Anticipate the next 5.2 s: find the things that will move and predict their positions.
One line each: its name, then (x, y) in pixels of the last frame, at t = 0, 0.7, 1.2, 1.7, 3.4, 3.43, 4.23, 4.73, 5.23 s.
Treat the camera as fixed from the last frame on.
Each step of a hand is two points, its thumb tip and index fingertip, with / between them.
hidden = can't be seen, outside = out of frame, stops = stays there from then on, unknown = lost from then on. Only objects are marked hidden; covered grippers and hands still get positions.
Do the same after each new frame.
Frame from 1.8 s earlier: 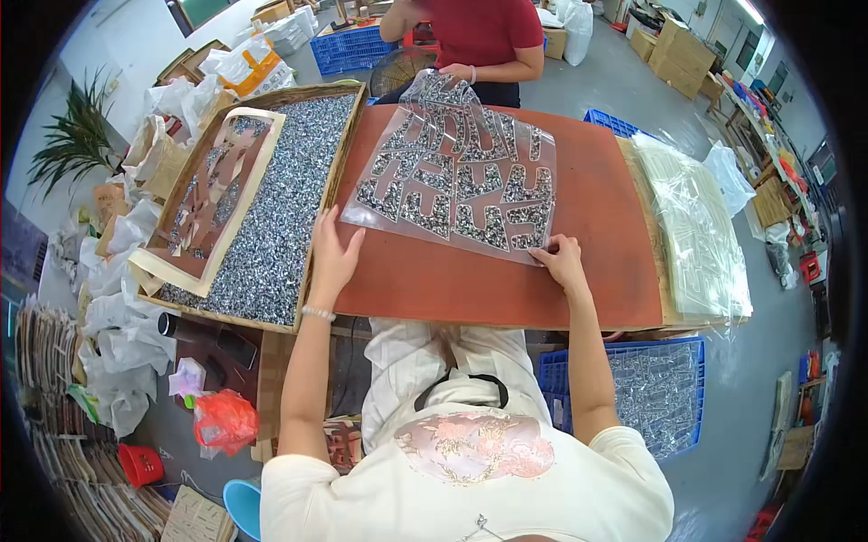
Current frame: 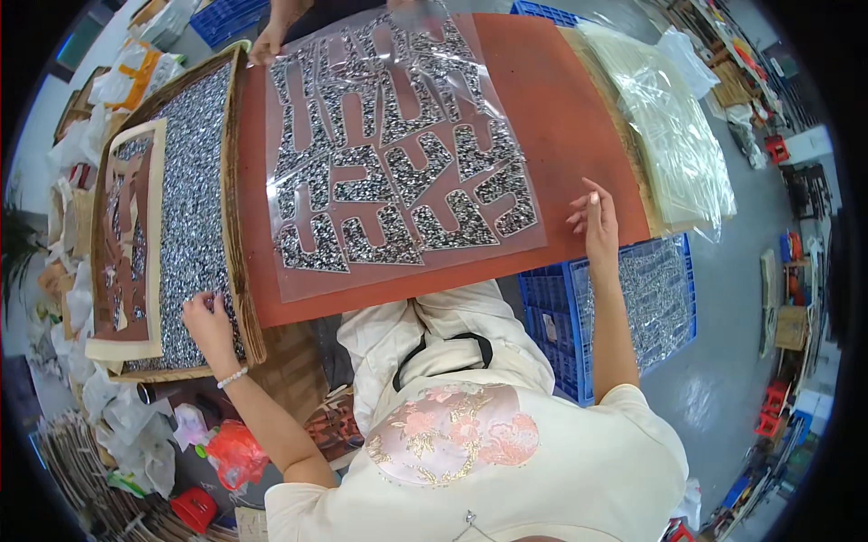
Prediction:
left hand: (215, 297)/(207, 296) (261, 209)/(255, 208) (432, 165)/(425, 164) (420, 160)/(417, 156) (214, 286)/(208, 290) (215, 286)/(209, 291) (404, 165)/(397, 163) (395, 148)/(394, 142) (281, 183)/(277, 182)
right hand: (586, 194)/(581, 179) (566, 181)/(562, 176) (522, 179)/(520, 172) (462, 180)/(449, 154) (428, 184)/(411, 175) (435, 182)/(413, 172) (438, 173)/(419, 152) (430, 172)/(411, 149) (422, 176)/(400, 152)

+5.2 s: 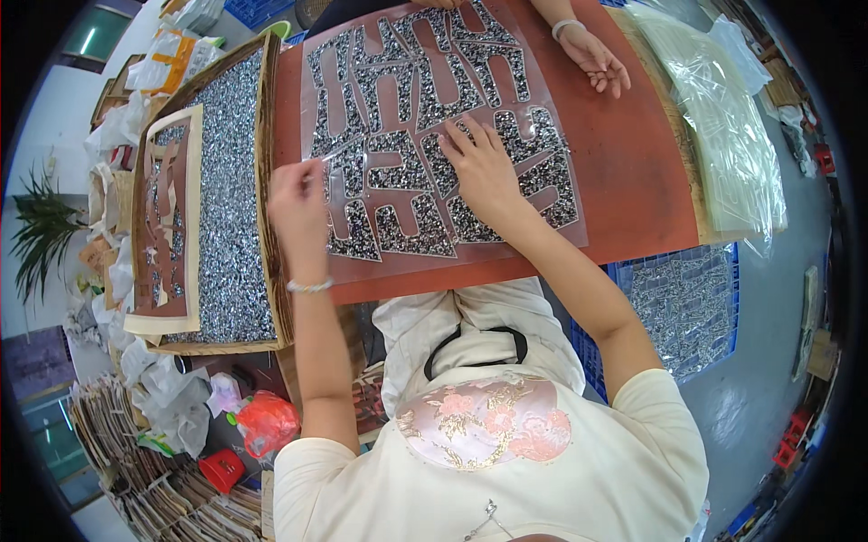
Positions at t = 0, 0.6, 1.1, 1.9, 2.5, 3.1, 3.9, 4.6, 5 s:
left hand: (321, 166)/(318, 164) (260, 264)/(258, 264) (496, 229)/(490, 224) (515, 212)/(511, 205) (252, 289)/(247, 294) (444, 200)/(441, 195) (481, 181)/(478, 177) (431, 241)/(428, 232) (339, 248)/(337, 244)
right hand: (468, 163)/(447, 138) (533, 179)/(514, 155) (586, 228)/(577, 208) (548, 231)/(537, 203) (532, 232)/(520, 203) (546, 231)/(525, 205) (519, 210)/(504, 183) (507, 224)/(481, 201) (460, 256)/(437, 232)

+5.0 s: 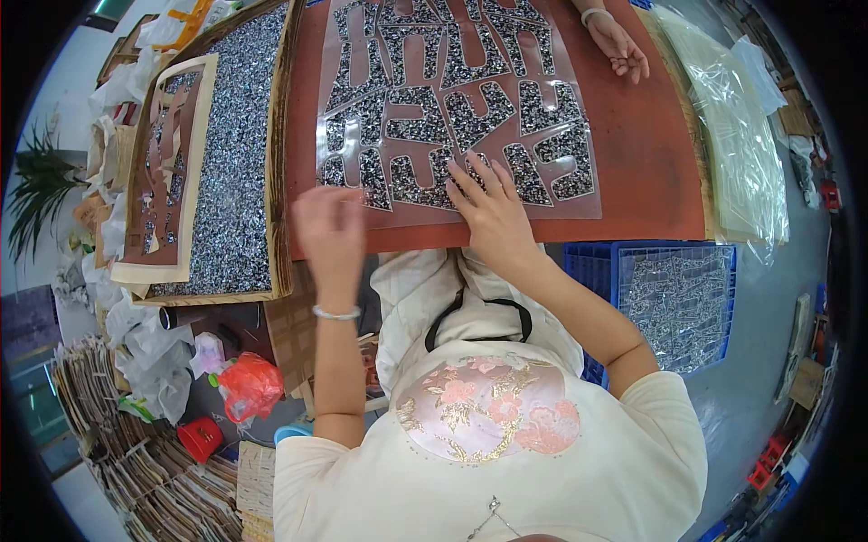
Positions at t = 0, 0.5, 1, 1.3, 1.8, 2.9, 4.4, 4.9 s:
left hand: (348, 197)/(345, 194) (245, 242)/(240, 246) (436, 207)/(434, 199) (447, 211)/(446, 201) (452, 206)/(453, 191) (422, 205)/(429, 178) (402, 204)/(401, 199) (454, 214)/(461, 196)
right hand: (471, 217)/(449, 190) (483, 216)/(456, 191) (498, 218)/(475, 190) (494, 220)/(477, 194) (491, 217)/(477, 195) (470, 214)/(441, 189) (512, 224)/(486, 197) (513, 231)/(492, 203)

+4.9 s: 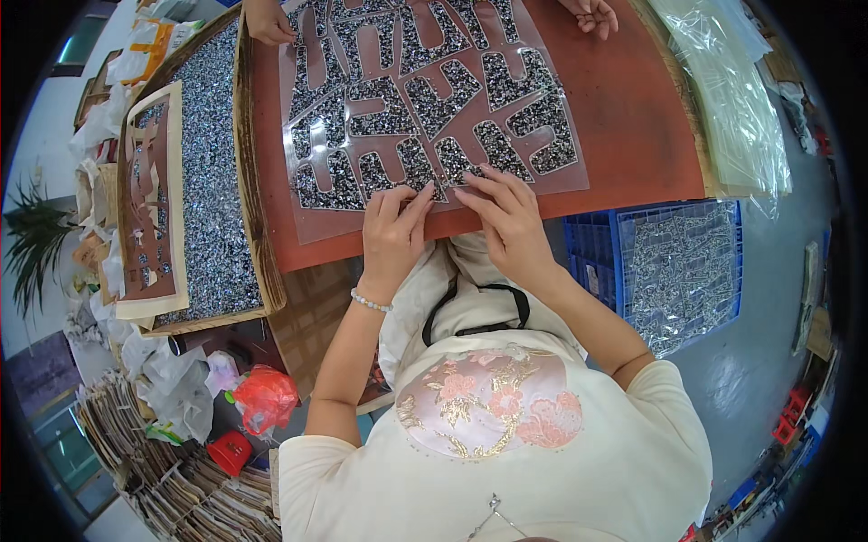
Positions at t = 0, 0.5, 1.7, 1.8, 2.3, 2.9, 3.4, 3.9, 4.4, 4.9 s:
left hand: (427, 207)/(432, 188) (408, 207)/(409, 192) (520, 159)/(523, 152) (554, 158)/(557, 149) (573, 155)/(579, 140) (409, 145)/(403, 140) (225, 275)/(219, 277) (300, 164)/(297, 160) (559, 122)/(554, 117) (564, 118)/(567, 107)
right hand: (491, 218)/(464, 192) (466, 225)/(439, 197) (589, 196)/(587, 164) (604, 188)/(605, 159) (599, 180)/(596, 148) (588, 165)/(575, 144) (581, 138)/(565, 108) (590, 135)/(581, 115) (599, 148)/(595, 127) (581, 139)/(576, 112)

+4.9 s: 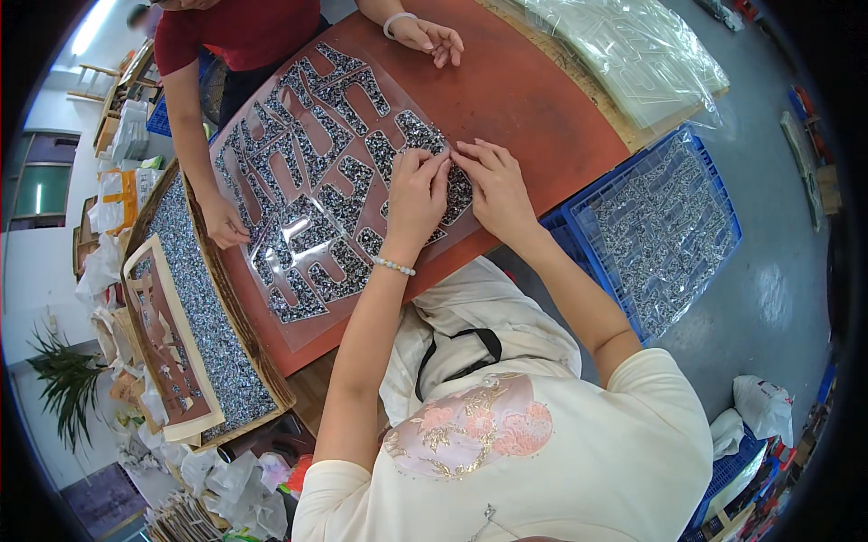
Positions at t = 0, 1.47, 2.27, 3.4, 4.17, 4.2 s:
left hand: (448, 167)/(447, 155) (239, 360)/(239, 360) (420, 184)/(419, 173) (244, 364)/(241, 362) (452, 205)/(446, 194) (453, 202)/(447, 189)
right hand: (475, 176)/(459, 155) (434, 190)/(431, 173) (478, 186)/(457, 172) (513, 175)/(490, 160) (524, 193)/(505, 175) (519, 194)/(501, 176)

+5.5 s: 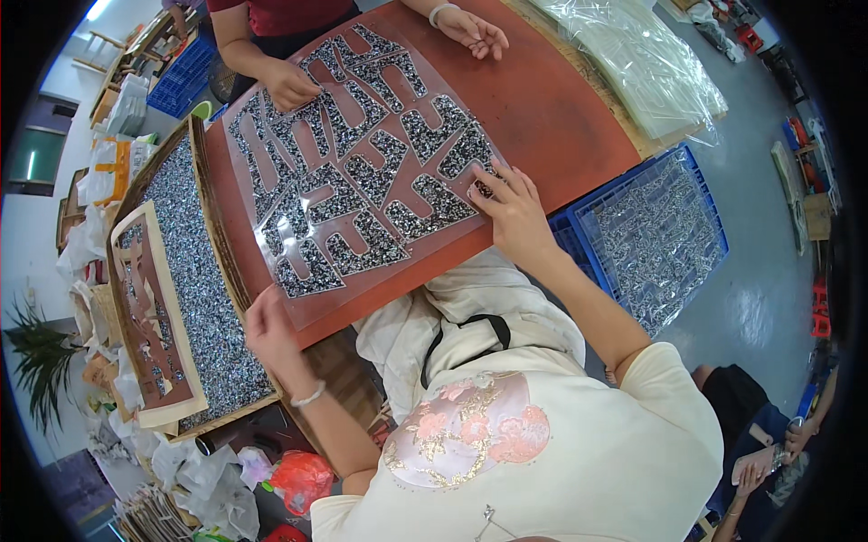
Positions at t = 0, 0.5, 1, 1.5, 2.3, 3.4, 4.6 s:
left hand: (273, 295)/(271, 291) (471, 200)/(468, 195) (489, 195)/(488, 183) (420, 197)/(420, 192) (237, 367)/(236, 370) (330, 283)/(329, 284) (353, 291)/(352, 289)
right hand: (497, 210)/(477, 191) (523, 209)/(516, 192) (521, 202)/(512, 184) (500, 213)/(494, 189) (477, 207)/(462, 186) (378, 246)/(367, 238) (421, 247)/(394, 234)

